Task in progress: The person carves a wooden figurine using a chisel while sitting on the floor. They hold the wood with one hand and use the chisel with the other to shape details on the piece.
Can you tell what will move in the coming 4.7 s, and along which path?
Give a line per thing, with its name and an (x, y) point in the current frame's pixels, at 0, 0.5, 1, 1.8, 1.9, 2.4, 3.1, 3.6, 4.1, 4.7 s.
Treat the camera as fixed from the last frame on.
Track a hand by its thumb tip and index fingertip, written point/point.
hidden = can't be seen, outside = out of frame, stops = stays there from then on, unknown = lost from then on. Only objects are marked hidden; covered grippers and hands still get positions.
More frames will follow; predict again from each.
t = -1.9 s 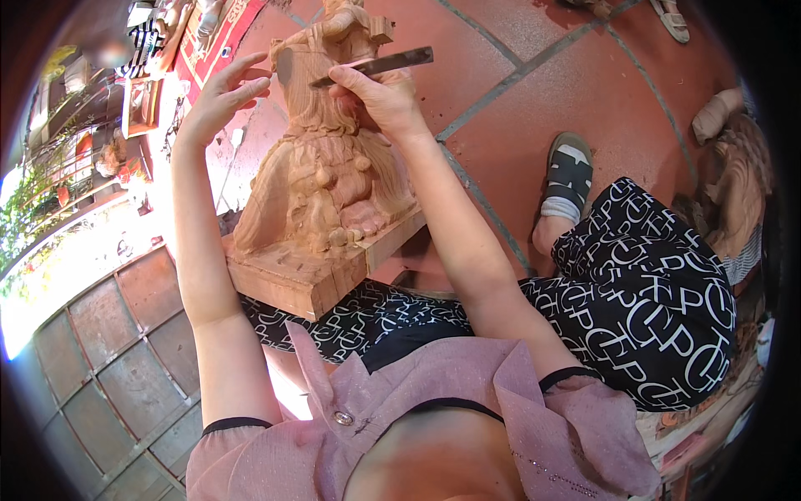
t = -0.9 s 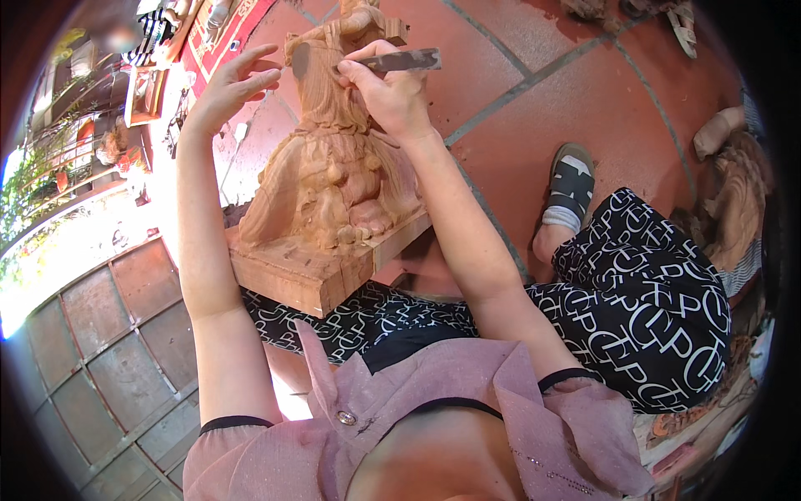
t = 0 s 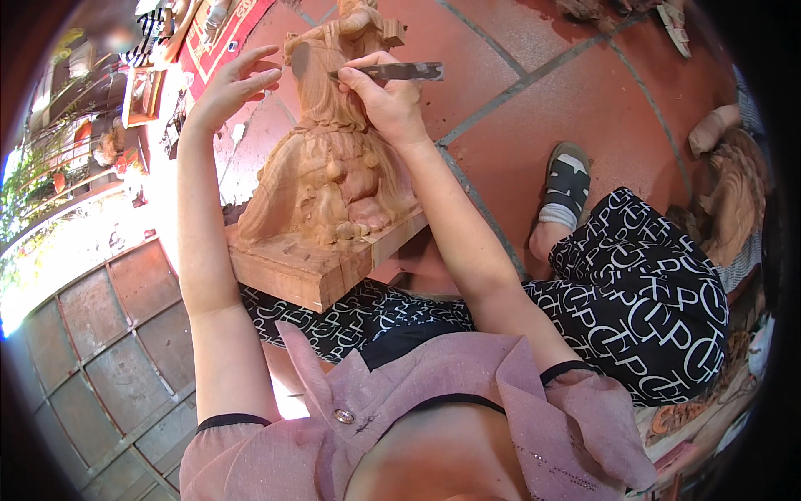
flat metal chisel: (387, 71) (395, 81) (375, 89) (389, 71) (385, 75) (401, 85) (391, 95) (415, 64) (367, 47) (389, 46)
right hand: (347, 72)/(350, 71) (352, 81)/(356, 86) (332, 95)/(334, 99) (345, 74)/(349, 71) (342, 75)/(347, 74) (356, 79)/(365, 77) (345, 84)/(351, 85) (369, 56)/(378, 53) (332, 35)/(327, 24) (363, 67)/(365, 47)

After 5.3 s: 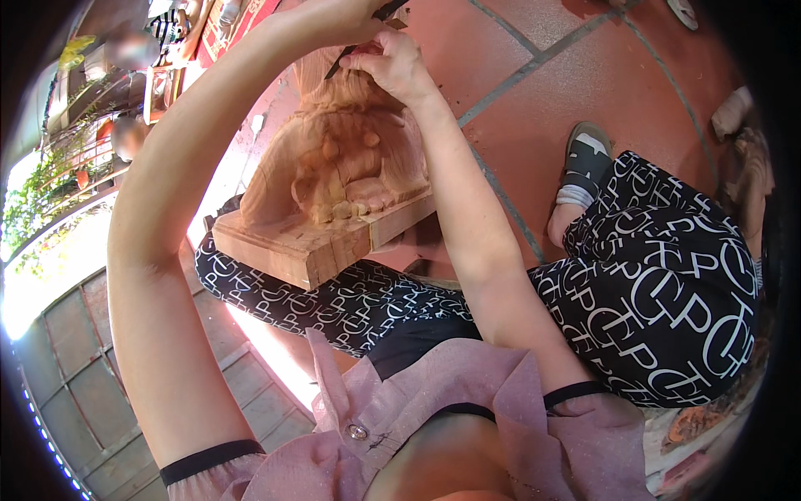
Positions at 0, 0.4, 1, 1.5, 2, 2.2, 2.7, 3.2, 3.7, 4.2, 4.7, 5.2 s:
left hand: (389, 22)/(393, 15) (389, 15)/(388, 4) (379, 16)/outside (378, 22)/(391, 9) (389, 18)/(398, 7) (385, 19)/(390, 12) (374, 12)/(377, 2) (379, 33)/(377, 18) (381, 38)/(384, 21) (380, 39)/(384, 16) (374, 39)/(390, 12) (363, 37)/(370, 8)
right hand: (346, 59)/(347, 42) (348, 52)/(351, 36) (345, 52)/(352, 40) (343, 63)/(345, 46) (349, 58)/(347, 45) (345, 65)/(343, 54) (344, 61)/(347, 49) (341, 62)/(339, 48) (342, 65)/(339, 50) (337, 64)/(337, 51) (337, 70)/(335, 55) (335, 71)/(335, 50)

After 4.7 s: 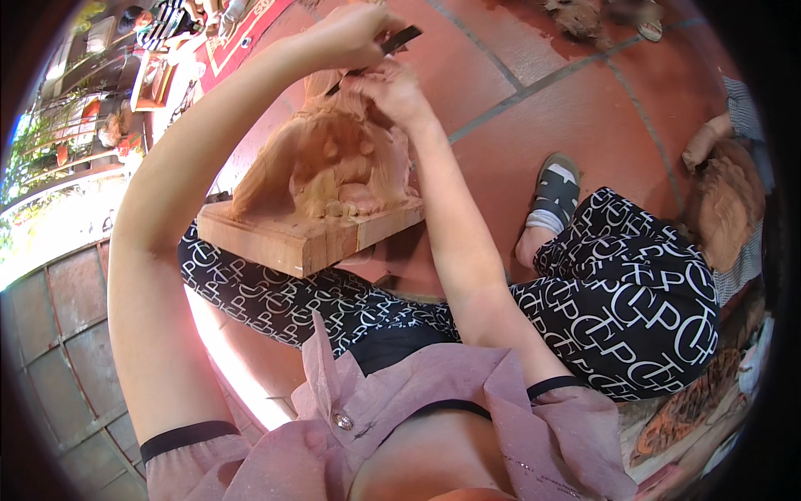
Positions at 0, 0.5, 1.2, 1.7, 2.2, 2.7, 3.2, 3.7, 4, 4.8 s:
flat metal chisel: (373, 60) (378, 47) (436, 25) (426, 35) (408, 54) (407, 57) (421, 54) (386, 76) (396, 60) (401, 58)
light wooden figurine on a square base: (335, 143) (337, 142) (337, 125) (342, 127) (340, 131) (339, 136) (338, 139) stops
left hand: (385, 59)/(404, 37) (377, 56)/(389, 30) (335, 83)/(334, 27) (339, 94)/(339, 31) (340, 83)/(336, 23) (329, 89)/(327, 26) (315, 63)/(314, 44) (307, 94)/(313, 65) (310, 95)/(316, 66) (312, 93)/(322, 66)
right hand: (345, 83)/(345, 68) (343, 83)/(346, 63) (393, 35)/(398, 27) (389, 47)/(395, 36) (369, 60)/(376, 51) (367, 58)/(376, 49) (393, 52)/(401, 44) (362, 82)/(370, 80) (371, 69)/(377, 65) (377, 67)/(383, 63)

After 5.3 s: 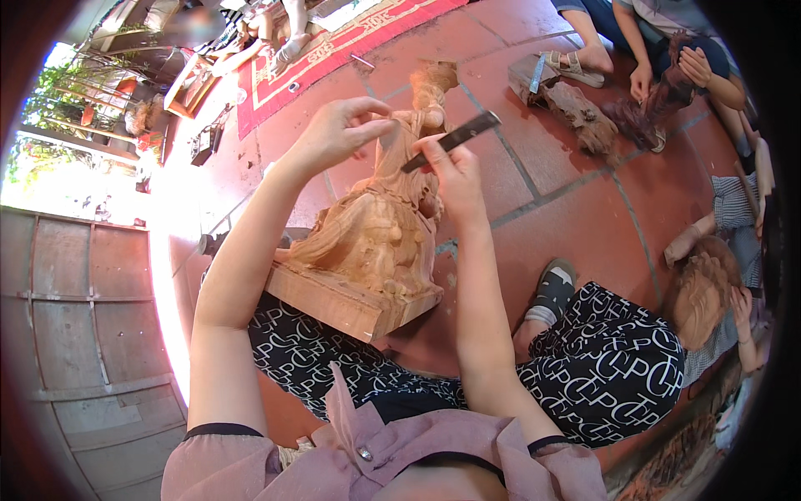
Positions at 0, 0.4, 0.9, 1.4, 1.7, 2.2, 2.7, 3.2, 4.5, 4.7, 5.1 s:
flat metal chisel: (451, 140) (390, 137) (391, 135) (322, 136) (365, 159) (382, 177) (386, 174) (376, 183) (374, 161) (364, 177) (380, 172)
left hand: (388, 131)/(387, 113) (397, 140)/(394, 135) (360, 146)/(351, 128) (349, 133)/(355, 149) (383, 155)/(381, 158) (395, 180)/(390, 176) (394, 178)/(392, 175) (390, 185)/(382, 178) (386, 162)/(379, 161) (381, 176)/(374, 175) (395, 173)/(390, 165)
right hand: (424, 144)/(418, 145) (400, 173)/(405, 185) (406, 162)/(403, 174) (461, 142)/(445, 150) (427, 172)/(430, 171) (429, 175)/(430, 171) (424, 176)/(427, 171) (422, 177)/(425, 174) (425, 177)/(426, 173) (420, 165)/(418, 164) (391, 173)/(394, 164)

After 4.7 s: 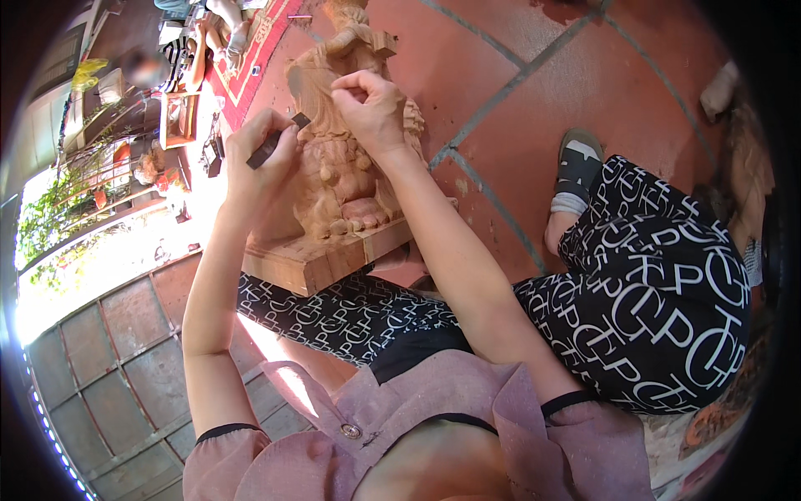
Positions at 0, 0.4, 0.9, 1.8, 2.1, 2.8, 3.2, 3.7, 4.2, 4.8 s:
flat metal chisel: (278, 140) (287, 128) (280, 139) (273, 124) (282, 134) (283, 140) (286, 129) (281, 132) stops
left hand: (293, 130)/(289, 131) (300, 121)/(296, 114) (289, 132)/(297, 136) (281, 119)/(290, 116) (291, 127)/(299, 128) (292, 136)/(301, 136) (291, 131)/(301, 130) (288, 130)/(296, 132) (287, 140)/(294, 137) (284, 136)/(291, 136)
right hand: (341, 93)/(339, 93) (309, 119)/(307, 109) (314, 127)/(308, 125) (361, 99)/(353, 92) (360, 98)/(354, 90) (361, 99)/(354, 93) (362, 102)/(353, 96) (358, 102)/(351, 97) (359, 101)/(352, 97) (363, 99)/(356, 92)

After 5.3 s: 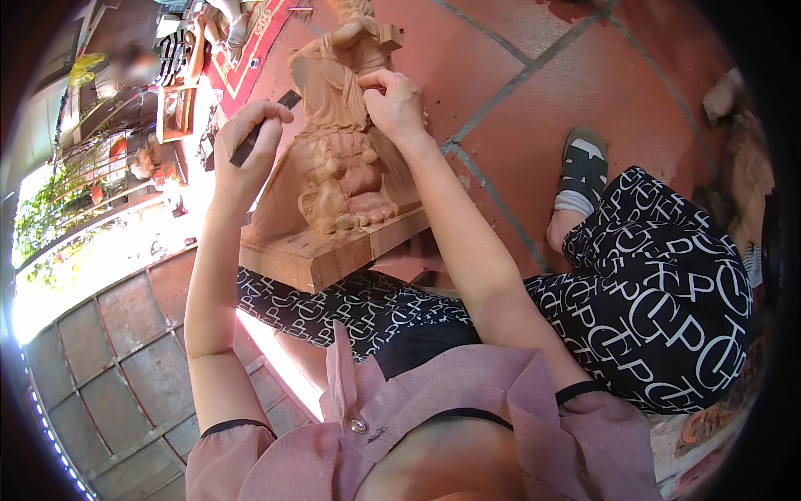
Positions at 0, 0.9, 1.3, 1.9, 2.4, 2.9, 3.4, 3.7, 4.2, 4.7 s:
flat metal chisel: (264, 128) (286, 123) (280, 114) (285, 122) (292, 105) (289, 116) (378, 61) (371, 52) (369, 47) (374, 78)
light wooden figurine on a square base: (337, 157) (334, 159) (334, 158) (333, 160) (335, 158) (336, 159) (343, 149) (344, 148) (347, 138) (360, 130)
left hand: (272, 122)/(282, 120) (295, 119)/(303, 119) (286, 109)/(294, 110) (292, 113)/(302, 116) (301, 102)/(311, 104) (312, 112)/(317, 102) (303, 94)/(300, 63) (305, 91)/(302, 61) (316, 102)/(313, 65) (322, 86)/(323, 66)
right hand: (371, 88)/(364, 80) (366, 91)/(361, 82) (366, 92)/(362, 82) (366, 93)/(359, 86) (366, 94)/(361, 86) (310, 112)/(307, 103) (350, 63)/(346, 57) (344, 59)/(340, 51) (344, 58)/(342, 55) (353, 83)/(351, 80)

